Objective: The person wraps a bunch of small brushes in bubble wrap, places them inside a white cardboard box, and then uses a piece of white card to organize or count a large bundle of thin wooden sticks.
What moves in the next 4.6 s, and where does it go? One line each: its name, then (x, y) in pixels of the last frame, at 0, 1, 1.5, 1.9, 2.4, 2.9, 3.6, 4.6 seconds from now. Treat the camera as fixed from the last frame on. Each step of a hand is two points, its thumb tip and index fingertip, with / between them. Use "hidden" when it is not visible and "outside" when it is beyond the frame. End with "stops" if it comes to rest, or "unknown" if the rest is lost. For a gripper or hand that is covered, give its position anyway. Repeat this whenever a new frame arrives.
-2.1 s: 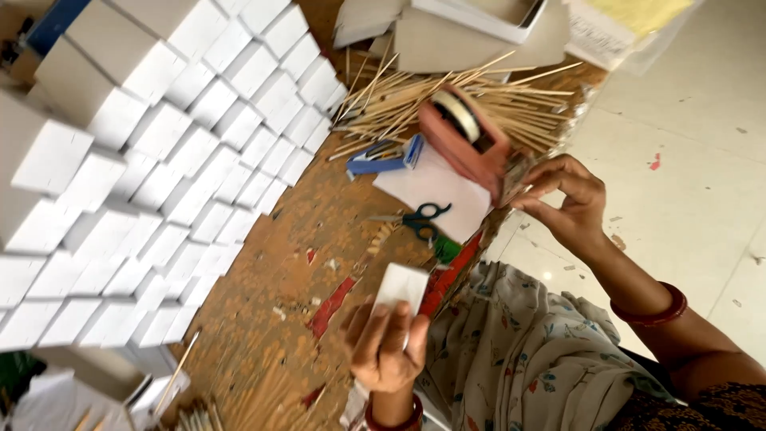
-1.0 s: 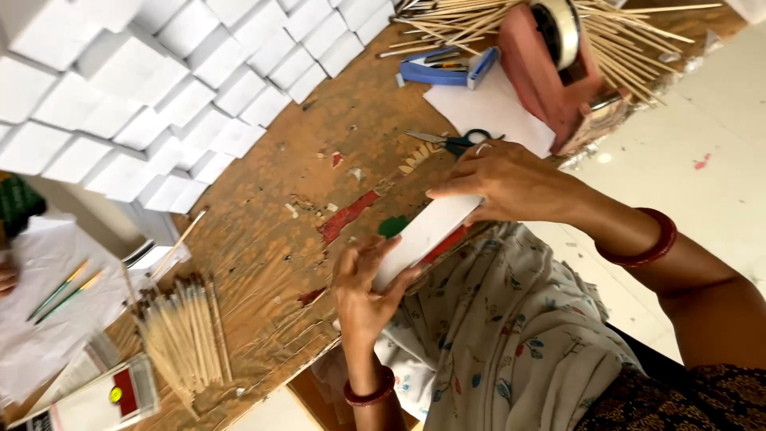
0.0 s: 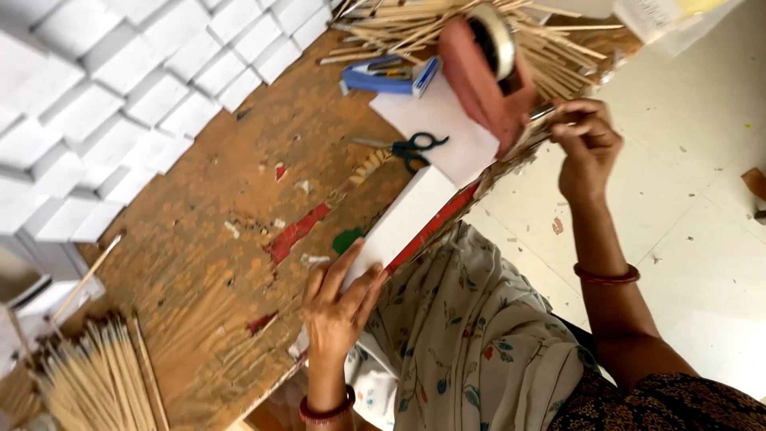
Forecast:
long white cardboard box: (399, 227) (394, 217) (402, 273) (379, 261) (373, 249) (393, 248) (345, 234) (399, 220)
left hand: (377, 274)/(373, 264) (380, 272)/(342, 249) (434, 304)/(406, 266) (408, 282)/(387, 267) (404, 265)/(384, 249) (433, 287)/(403, 273) (336, 302)/(332, 249) (381, 269)/(368, 270)
right hand: (549, 132)/(557, 141) (402, 247)/(411, 237) (443, 286)/(431, 266) (513, 172)/(514, 163) (524, 123)/(527, 117) (498, 219)/(503, 217) (378, 241)/(390, 208) (530, 120)/(545, 103)

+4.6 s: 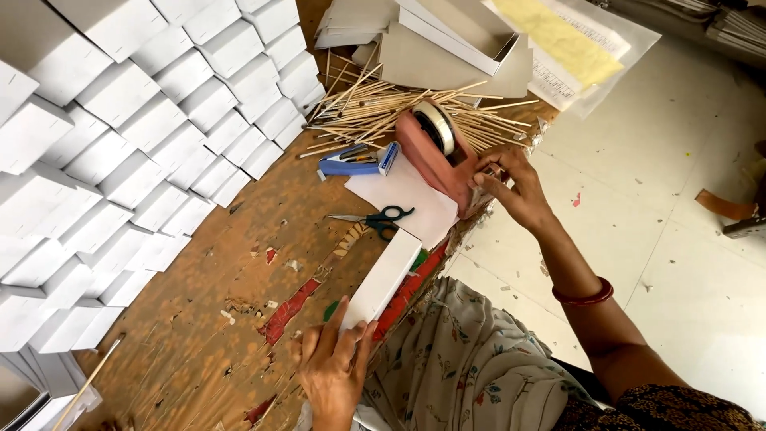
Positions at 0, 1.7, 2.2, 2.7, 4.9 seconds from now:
long white cardboard box: (381, 281) (399, 255) outside hidden hidden
left hand: (371, 330)/(358, 332) (382, 339)/(342, 315) (305, 356)/(289, 346) (301, 371)/(295, 363) outside
right hand: (479, 180)/(488, 166) (421, 264)/(427, 221) (206, 6)/outside (290, 193)/(269, 189) (427, 253)/(415, 242)

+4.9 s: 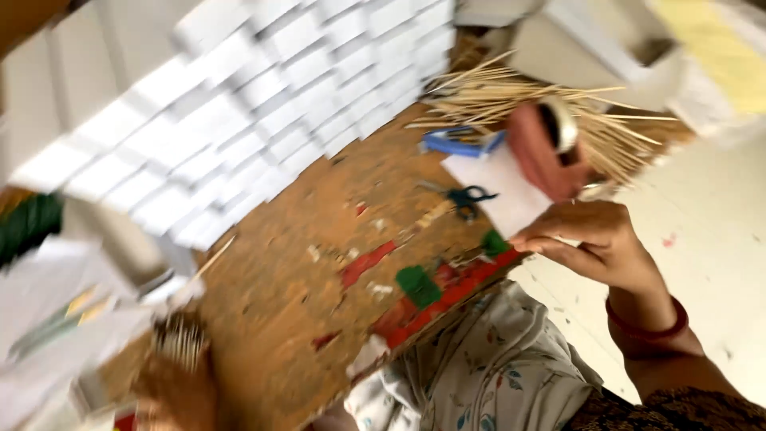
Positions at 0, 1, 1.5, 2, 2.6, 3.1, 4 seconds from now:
bundle of wooden paintbrushes: hidden (489, 83) (488, 63) (421, 13) (365, 200) (352, 267) (350, 302)
aligned pile of wooden paintbrushes: (177, 353) hidden hidden hidden (185, 384) stops
single wooden paintbrush: hidden hidden hidden hidden (452, 144) (452, 144) (395, 206)
right hand: (537, 241)/(527, 228) (500, 106)/(481, 70) (494, 78)/(472, 62) (438, 48)/(412, 19) (350, 236)/(330, 201) (396, 277)/(365, 252) (439, 217)/(433, 213)

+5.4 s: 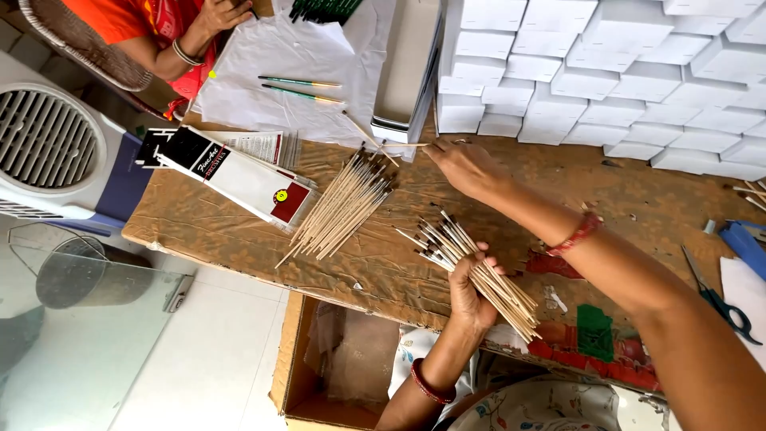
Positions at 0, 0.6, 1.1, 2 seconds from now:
bundle of wooden paintbrushes: (476, 269) (474, 269) (470, 271) (594, 276)
single wooden paintbrush: (413, 145) (471, 239) hidden hidden
left hand: (478, 256)/(479, 246) (476, 252)/(475, 243) (473, 256)/(475, 249) (581, 297)/(576, 265)
right hand: (443, 154)/(429, 149) (469, 215)/(455, 210) (443, 146)/(442, 131) (552, 296)/(592, 242)

